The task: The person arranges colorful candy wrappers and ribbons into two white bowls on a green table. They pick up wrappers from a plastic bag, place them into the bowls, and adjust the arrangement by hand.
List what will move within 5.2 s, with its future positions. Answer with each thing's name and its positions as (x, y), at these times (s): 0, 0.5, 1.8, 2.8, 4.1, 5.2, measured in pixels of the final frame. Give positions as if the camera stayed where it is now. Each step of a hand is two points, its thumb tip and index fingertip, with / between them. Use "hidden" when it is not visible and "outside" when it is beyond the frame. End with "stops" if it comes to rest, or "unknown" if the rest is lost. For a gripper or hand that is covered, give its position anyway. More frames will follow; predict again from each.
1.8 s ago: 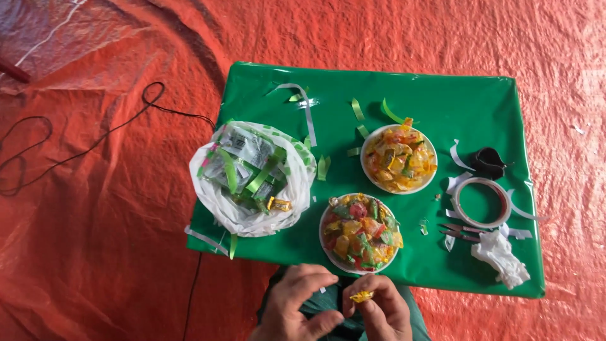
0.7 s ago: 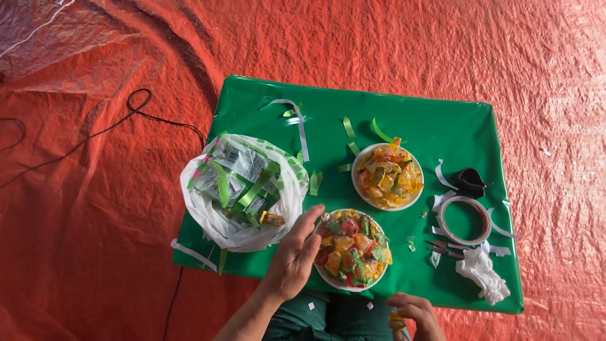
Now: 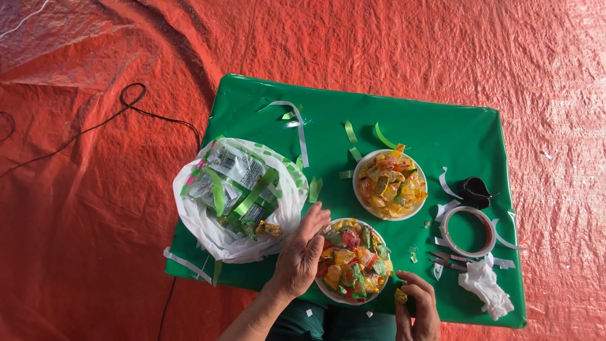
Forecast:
small gold-wrapped candy: (401, 296) (401, 294) (432, 273) (426, 287) hidden hidden
left hand: (319, 239)/(319, 204) (323, 245)/(324, 210) (327, 231)/(332, 212) (291, 285)/(284, 259) (399, 120)/(389, 133) (405, 138)/(395, 148)
right hand: (400, 300)/(400, 290) (403, 299)/(400, 287) (440, 276)/(428, 265) (428, 290)/(422, 276) (415, 147)/(401, 138) (417, 158)/(398, 150)

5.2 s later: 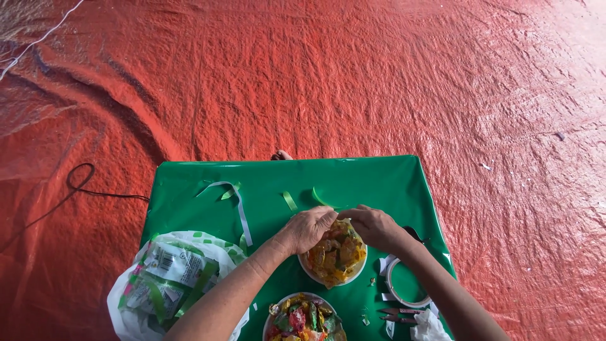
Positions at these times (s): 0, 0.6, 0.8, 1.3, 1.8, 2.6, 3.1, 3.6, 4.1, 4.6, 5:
left hand: (334, 209)/(333, 210) (335, 213)/(339, 212) (338, 240)/(336, 208) (332, 291)/(357, 238) (334, 280)/(346, 228) (331, 280)/(330, 282) (330, 278)/(328, 279) (330, 284)/(330, 277) (331, 274)/(328, 274) stops
right hand: (353, 219)/(336, 212) (363, 249)/(346, 231) (367, 261)/(347, 244) (360, 285)/(355, 274) (346, 284)/(357, 276) (345, 287)/(351, 292) (350, 282)/(350, 288) (348, 280)/(349, 286) (350, 279)/(348, 283) (350, 282)/(346, 280) (349, 282)/(349, 278)

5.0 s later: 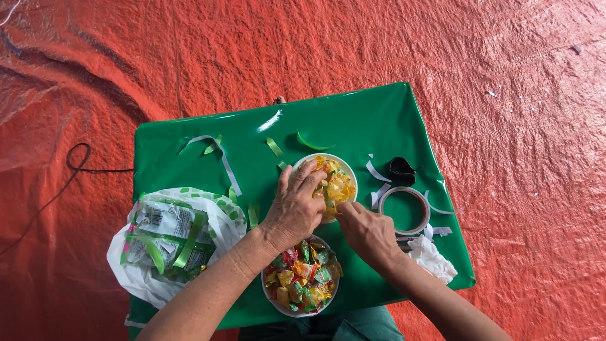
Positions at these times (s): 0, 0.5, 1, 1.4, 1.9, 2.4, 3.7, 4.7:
left hand: (319, 211)/(320, 210) (311, 221)/(300, 156) (319, 220)/(310, 163) (314, 223)/(306, 164) (308, 147)/(311, 133) (315, 164)/(326, 149) (317, 214)/(305, 151) (330, 213)/(318, 157)
right hand: (340, 216)/(340, 212) (337, 216)/(343, 181) (336, 213)/(343, 177) (341, 211)/(346, 178) (338, 151)/(329, 141) (343, 163)/(333, 156) (362, 142)/(354, 129) (321, 182)/(314, 162)

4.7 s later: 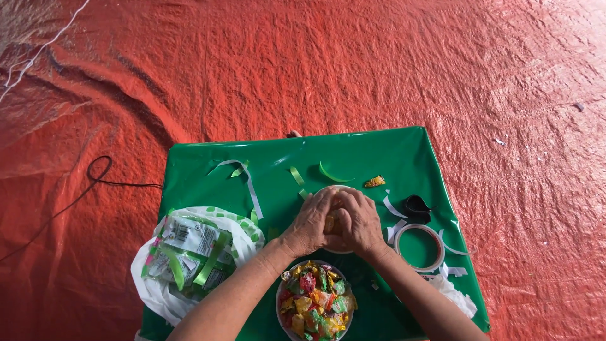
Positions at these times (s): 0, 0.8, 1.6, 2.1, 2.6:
left hand: (346, 244)/(338, 189) (348, 254)/(335, 183) outside/(224, 338) outside/(175, 329) outside/(203, 340)
right hand: (341, 212)/(335, 193) (364, 202)/(352, 173) unknown

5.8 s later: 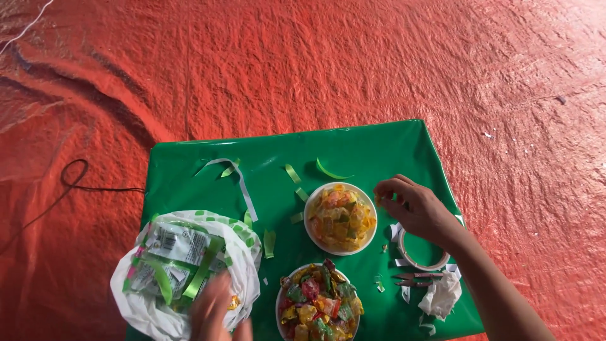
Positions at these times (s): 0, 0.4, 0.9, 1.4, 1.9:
small gold-wrapped candy: (380, 199) (379, 241) (359, 236) (354, 226) (361, 228)
left hand: (254, 303)/(239, 272) (307, 266)/(310, 234) (310, 248)/(311, 219) (345, 251)/(331, 191) (348, 248)/(334, 186)
right hand: (381, 200)/(373, 197) (381, 240)/(382, 238) (359, 244)/(361, 240) (353, 233)/(350, 221) (360, 235)/(360, 226)

